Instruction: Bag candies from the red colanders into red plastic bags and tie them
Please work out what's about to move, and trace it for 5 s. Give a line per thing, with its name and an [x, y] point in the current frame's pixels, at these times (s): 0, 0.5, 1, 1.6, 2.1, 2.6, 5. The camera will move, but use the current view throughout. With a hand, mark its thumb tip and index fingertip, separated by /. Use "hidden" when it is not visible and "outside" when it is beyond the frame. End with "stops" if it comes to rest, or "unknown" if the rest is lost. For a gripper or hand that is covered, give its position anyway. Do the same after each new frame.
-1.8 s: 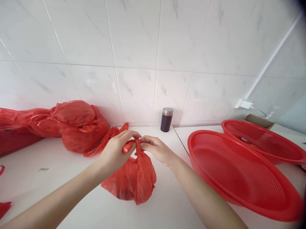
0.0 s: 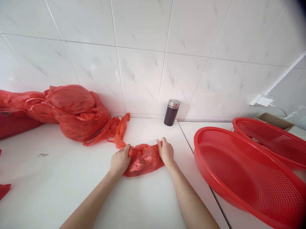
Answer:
red plastic bag of candies: [143, 160] [142, 159] [146, 162] [143, 163] [141, 166] [145, 167] [154, 158]
left hand: [128, 153]/[131, 151] [125, 155]/[128, 155] [141, 153]/[142, 157] [139, 152]/[136, 161] [138, 153]/[140, 156] [144, 174]/[144, 155] [156, 156]/[151, 142]
right hand: [158, 140]/[160, 145] [159, 133]/[162, 134] [147, 155]/[147, 147] [144, 155]/[144, 149] [143, 166]/[141, 147] [147, 158]/[145, 143] [162, 135]/[156, 141]

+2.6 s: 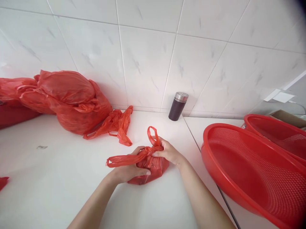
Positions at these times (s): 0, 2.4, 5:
red plastic bag of candies: [149, 165] [161, 157] hidden
left hand: [149, 173]/[148, 153] [163, 155]/[157, 139] unknown
right hand: [151, 156]/[149, 139] [169, 132]/[161, 138] [149, 146]/[150, 145]

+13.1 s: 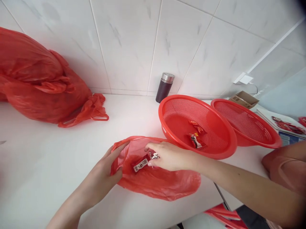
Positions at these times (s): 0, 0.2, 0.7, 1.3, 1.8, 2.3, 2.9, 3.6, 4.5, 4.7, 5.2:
thin red plastic bag: [157, 172] [154, 173] [155, 170] [151, 171] [153, 175] [152, 173] [152, 171] [145, 163] [149, 175] [146, 176] [150, 193]
dark red candy with round white label: [154, 156] [154, 169] stops
red and yellow candy packet: [196, 140] [196, 140] [192, 135] [183, 149] [168, 171] stops
red and orange candy packet: [197, 127] [197, 127] [197, 127] [197, 127] [198, 127] [199, 126] [149, 160] [144, 154] stops
left hand: [119, 168]/[129, 141] [121, 168]/[130, 141] [125, 160]/[129, 145] [123, 154]/[119, 138] [128, 157]/[122, 139] [127, 154]/[123, 140] [121, 156]/[118, 138] [116, 147]/[111, 132] [103, 163]/[103, 178] [104, 172]/[105, 187] [75, 170]/[91, 145]
right hand: [150, 162]/[144, 155] [156, 160]/[146, 155] [194, 144]/[189, 135] [176, 164]/[161, 161] [192, 133]/[185, 126] [193, 129]/[192, 125] [161, 157]/[146, 158] [165, 174]/[155, 168] [195, 166]/[191, 160] [188, 168]/[185, 162] [201, 167]/[195, 154]

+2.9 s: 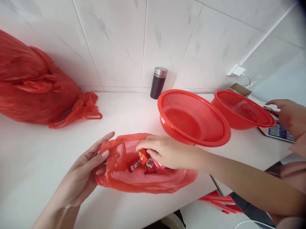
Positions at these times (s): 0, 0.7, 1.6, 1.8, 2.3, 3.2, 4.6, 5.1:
thin red plastic bag: [146, 165] [139, 158] [141, 169] [139, 169] [140, 185] [112, 157] [105, 150] [109, 167]
red and orange candy packet: [143, 155] [139, 150] [139, 150] [139, 150] [139, 150] hidden hidden hidden
left hand: [112, 152]/[111, 135] [107, 144]/[103, 129] [90, 159]/[92, 175] [92, 168]/[94, 183] [55, 167]/[74, 141] unknown
right hand: [154, 151]/[139, 153] [160, 167]/[149, 162] [188, 158]/[184, 152] [182, 160]/[179, 154] [191, 157]/[187, 145] [158, 66]/[153, 46] [115, 99]/[103, 99] [125, 116]/[120, 122]

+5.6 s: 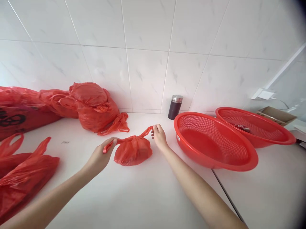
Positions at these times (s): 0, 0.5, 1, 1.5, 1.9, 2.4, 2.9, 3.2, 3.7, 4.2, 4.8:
thin red plastic bag: [133, 151] [138, 151] [140, 148] [141, 150] [140, 149] [140, 147] [145, 153] [143, 156] [144, 146] [148, 141] [138, 145]
left hand: [117, 141]/[121, 144] [131, 137]/[130, 141] [132, 137]/[129, 143] [140, 141]/[136, 138] [137, 138]/[136, 139] [132, 135]/[126, 144] [136, 146]/[132, 155] [135, 142]/[136, 152] [129, 149]/[123, 160] [143, 139]/[143, 143] [138, 132]/[138, 137]
right hand: [154, 127]/[151, 131] [147, 131]/[146, 135] [151, 132]/[150, 135] [143, 139]/[147, 138] [144, 136]/[147, 136] [153, 129]/[154, 125] [157, 127]/[158, 129] [147, 135]/[149, 137] [157, 127]/[155, 129] [155, 121]/[154, 119] [145, 130]/[143, 131]

